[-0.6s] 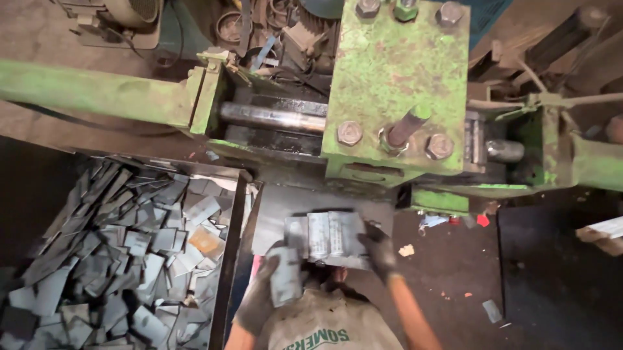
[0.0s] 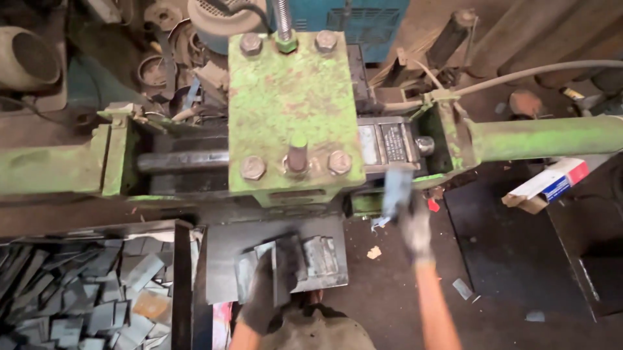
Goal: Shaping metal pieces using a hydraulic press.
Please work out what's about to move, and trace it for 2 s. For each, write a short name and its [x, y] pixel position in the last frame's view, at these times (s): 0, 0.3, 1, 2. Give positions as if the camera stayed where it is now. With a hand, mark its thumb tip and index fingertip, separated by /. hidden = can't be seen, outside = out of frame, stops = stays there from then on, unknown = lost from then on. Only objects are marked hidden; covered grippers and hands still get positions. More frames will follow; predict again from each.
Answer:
small stack of grey metal plates: [283, 272] [254, 316] [214, 328] [220, 320]
blue-grey rectangular metal plate: [396, 191] [398, 139] stops
left hand: [270, 250]/[291, 254] [252, 298]/[259, 285] [197, 312]/[217, 303] [212, 293]/[218, 285]
right hand: [397, 203]/[402, 195] [396, 147]/[413, 133] [321, 253]/[324, 237] [374, 137]/[380, 126]

